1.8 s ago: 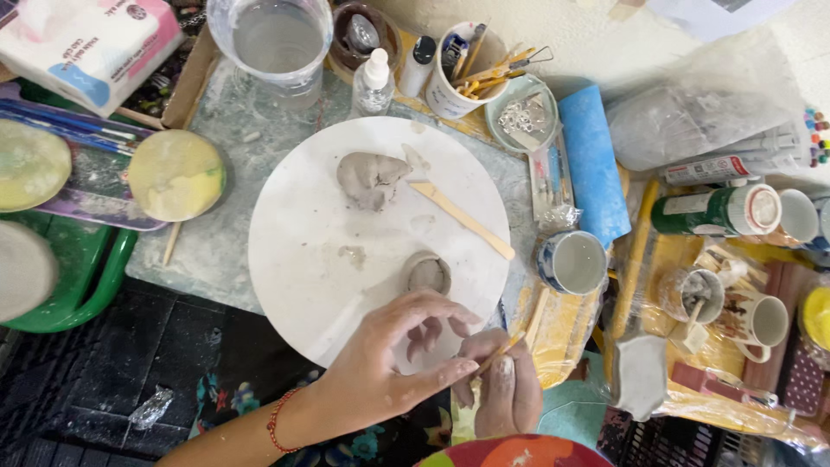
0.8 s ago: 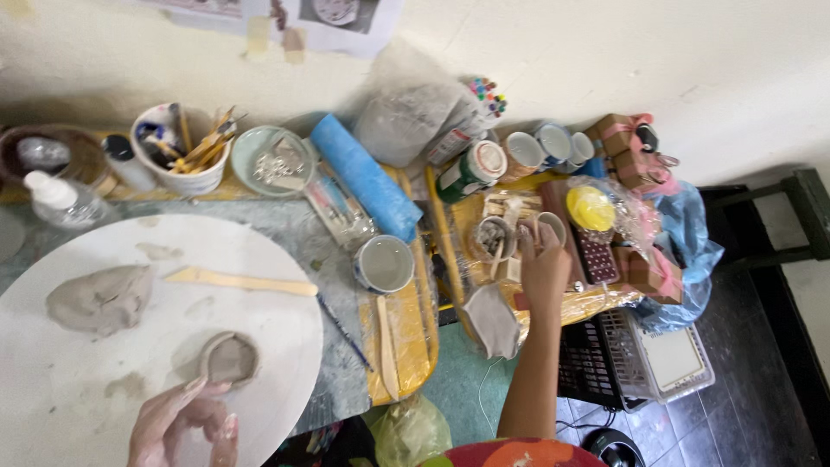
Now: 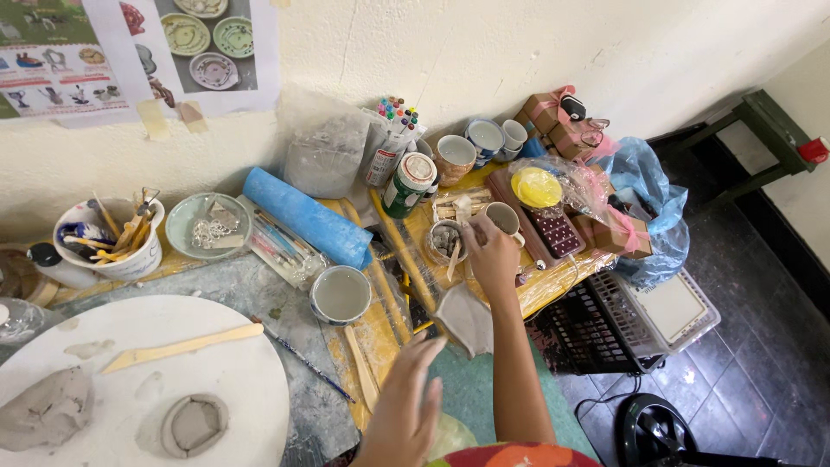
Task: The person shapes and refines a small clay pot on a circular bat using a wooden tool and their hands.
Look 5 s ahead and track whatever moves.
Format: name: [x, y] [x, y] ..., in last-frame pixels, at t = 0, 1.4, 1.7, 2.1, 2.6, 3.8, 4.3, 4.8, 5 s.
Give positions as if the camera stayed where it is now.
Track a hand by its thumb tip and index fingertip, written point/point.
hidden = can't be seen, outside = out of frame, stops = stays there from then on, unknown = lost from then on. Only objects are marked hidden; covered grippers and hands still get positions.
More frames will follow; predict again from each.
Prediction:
thin wooden modeling tool: hidden hidden [420, 373] [358, 330] [356, 317] [264, 410] [249, 417] stops
left hand: [432, 386]/[434, 345] [430, 402]/[418, 353] [389, 432]/[393, 393] [197, 465]/[126, 416] [196, 457]/[136, 416] [177, 422]/[168, 407] stops
right hand: [467, 226]/[471, 224] [463, 285]/[460, 264] [433, 333]/[422, 325] [346, 335]/[343, 329] [340, 317]/[337, 309] [254, 406]/[262, 397] [237, 414]/[239, 407] [238, 417]/[242, 411] [240, 418]/[242, 414]

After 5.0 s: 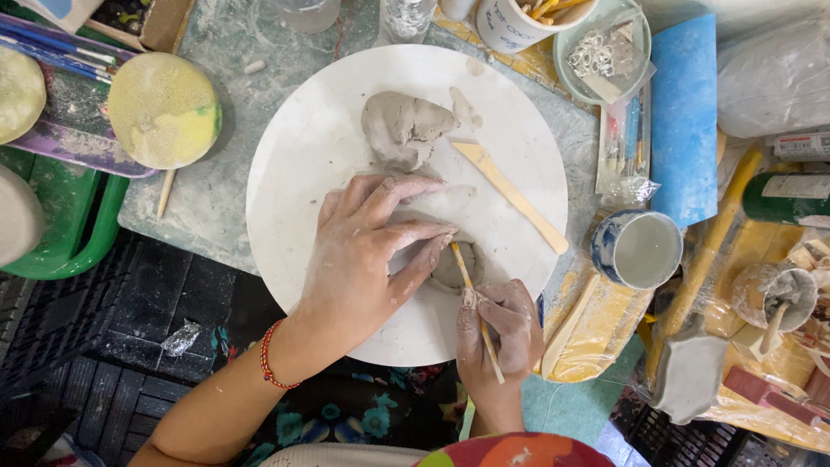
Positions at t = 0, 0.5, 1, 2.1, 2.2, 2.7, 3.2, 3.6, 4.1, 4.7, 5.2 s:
thin wooden modeling tool: [477, 311] [484, 313] [483, 313] [483, 311] [483, 310] [488, 314] [526, 316] [675, 319] [603, 307] [507, 292] [503, 293]
small gray clay pot: [453, 263] [453, 263] [452, 265] [454, 264] [455, 263] [454, 263] [466, 261] [468, 248] stops
lump of gray clay: [405, 128] [405, 128] [405, 128] [405, 128] [405, 128] [405, 128] [390, 135] [364, 146] stops
flat wooden clay knife: [510, 195] [510, 195] [510, 195] [510, 195] [510, 195] [510, 195] [508, 182] [489, 163] stops
left hand: [443, 250]/[446, 234] [440, 254]/[459, 231] [437, 257]/[456, 234] [435, 261]/[464, 236] [434, 262]/[464, 236] [432, 262]/[467, 236] [443, 263]/[472, 235] [452, 251]/[474, 220] [451, 246]/[469, 217] stops
right hand: [466, 293]/[485, 305] [474, 292]/[494, 307] [476, 294]/[493, 308] [477, 290]/[495, 305] [476, 291]/[494, 304] [482, 292]/[501, 308] [533, 300]/[544, 315] [672, 304]/[666, 315] [583, 327]/[593, 341] [509, 282]/[520, 294] [503, 282]/[519, 296]

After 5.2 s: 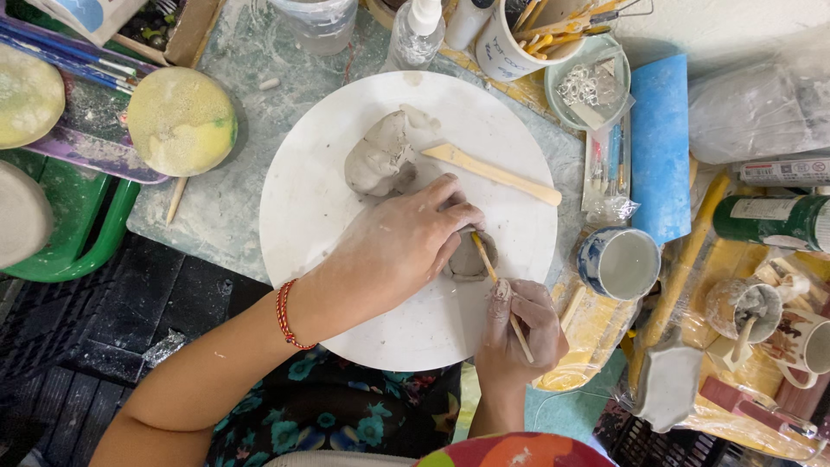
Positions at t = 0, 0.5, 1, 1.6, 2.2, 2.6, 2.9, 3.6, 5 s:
thin wooden modeling tool: [502, 297] [510, 291] [525, 311] [544, 295] [518, 320] [532, 346] [501, 325] [511, 261] [496, 255]
small gray clay pot: [469, 254] [473, 252] [473, 254] [473, 250] [464, 265] [463, 261] [473, 244] [474, 220] [474, 219]
lump of gray clay: [380, 154] [380, 154] [380, 154] [363, 172] [388, 152] [382, 153] [364, 163] [334, 198] [334, 198]
flat wooden clay knife: [489, 173] [489, 173] [489, 173] [479, 163] [498, 184] [494, 180] [478, 158] [452, 128] [452, 128]
left hand: [454, 242]/[469, 224] [445, 251]/[482, 229] [466, 252]/[474, 227] [472, 239]/[476, 235] [478, 243]/[482, 241] [475, 237]/[485, 241] [455, 226]/[484, 224] [454, 203]/[468, 194] [459, 194]/[469, 191]
right hand: [502, 287]/[517, 300] [509, 283]/[522, 295] [531, 305]/[544, 312] [564, 289]/[568, 298] [544, 320]/[541, 323] [565, 363]/[552, 363] [512, 320]/[514, 326] [508, 256]/[524, 265] [489, 261]/[507, 265]

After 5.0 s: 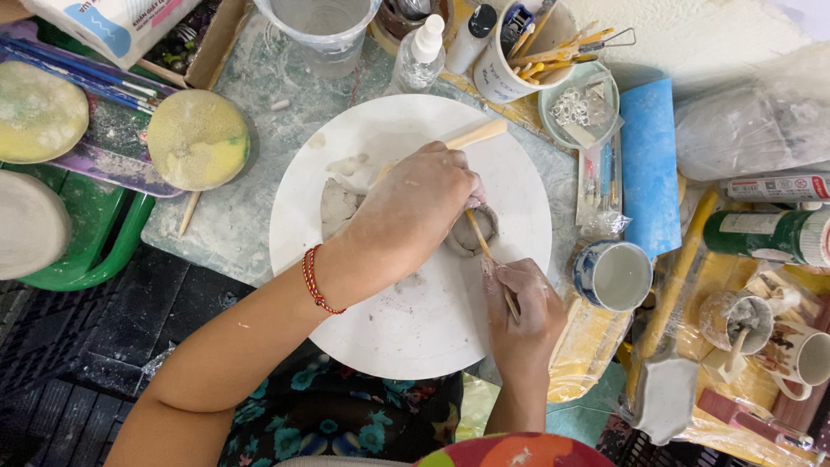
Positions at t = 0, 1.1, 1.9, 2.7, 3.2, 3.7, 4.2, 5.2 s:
thin wooden modeling tool: [493, 265] [497, 262] [501, 266] [665, 338] [573, 288] [481, 238] stops
small gray clay pot: [472, 230] [472, 227] [470, 227] [450, 205] [443, 209] stops
lump of gray clay: [340, 208] [340, 208] [340, 208] [356, 295] stops
flat wooden clay knife: [454, 144] [454, 144] [454, 144] [399, 115] [386, 116] stops
left hand: [458, 207]/[467, 203] [453, 211]/[475, 203] [455, 207]/[466, 203] [405, 195]/[451, 179] [421, 195]/[446, 183] [418, 197]/[441, 180] stops
right hand: [487, 270]/[504, 274] [495, 271]/[511, 278] [498, 270]/[514, 277] [658, 338]/[660, 351] [566, 300]/[585, 301] [481, 245]/[494, 244] stops

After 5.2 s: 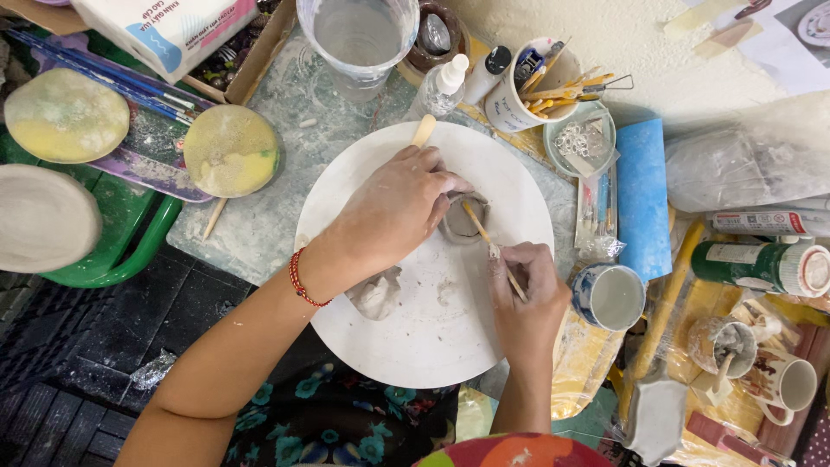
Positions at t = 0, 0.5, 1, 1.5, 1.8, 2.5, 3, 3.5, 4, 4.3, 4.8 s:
thin wooden modeling tool: [494, 250] [499, 248] [524, 257] [522, 254] [639, 318] [502, 265] [493, 236] [478, 241] stops
small gray clay pot: [464, 217] [464, 216] [462, 215] [442, 209] [445, 205] [445, 213] stops
flat wooden clay knife: [423, 132] [423, 132] [423, 132] [368, 138] [363, 262] stops
left hand: [443, 203]/[465, 191] [443, 205]/[464, 190] [450, 210]/[467, 188] [447, 185]/[436, 171] [451, 196]/[446, 186] [453, 193]/[449, 183] [452, 189]/[448, 181] stops
right hand: [495, 257]/[506, 257] [500, 253]/[513, 253] [530, 259]/[543, 267] [527, 261]/[540, 265] [633, 322]/[640, 329] [508, 279]/[517, 273] [492, 241]/[503, 240] [482, 254]/[495, 252] stops

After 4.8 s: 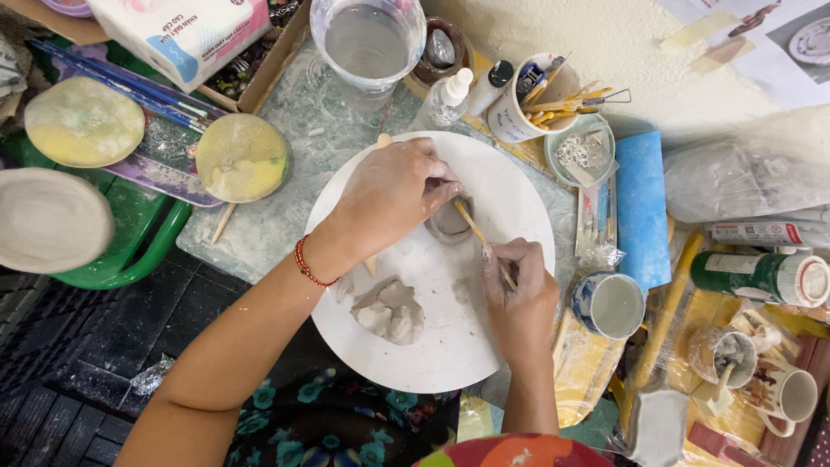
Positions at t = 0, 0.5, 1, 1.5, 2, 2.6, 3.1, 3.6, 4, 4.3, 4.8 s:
thin wooden modeling tool: [485, 244] [487, 241] [487, 240] [491, 242] [487, 243] [570, 310] [636, 332] [493, 273] [464, 240] [460, 230] [452, 226]
small gray clay pot: [449, 218] [450, 217] [450, 218] [452, 217] [451, 219] [444, 213] [415, 220] stops
lump of gray clay: [389, 311] [389, 311] [389, 311] [389, 311] [389, 311] [395, 321] [433, 336] [446, 333] stops
flat wooden clay knife: [371, 265] [371, 265] [371, 265] [371, 265] [371, 265] [371, 277] [374, 298] stops
left hand: [456, 193]/[448, 189] [457, 191]/[447, 187] [455, 191]/[448, 183] [451, 197]/[454, 186] [456, 197]/[456, 186] [440, 196]/[452, 180] [403, 198]/[415, 177] [409, 201]/[407, 194] stops
right hand: [485, 255]/[503, 254] [488, 251]/[506, 251] [488, 252]/[505, 249] [493, 252]/[508, 252] [488, 254]/[502, 254] [563, 298]/[580, 301] [625, 331]/[629, 338] [499, 285]/[516, 282] [469, 253]/[471, 235] [462, 244]/[464, 231] [455, 236]/[457, 224]

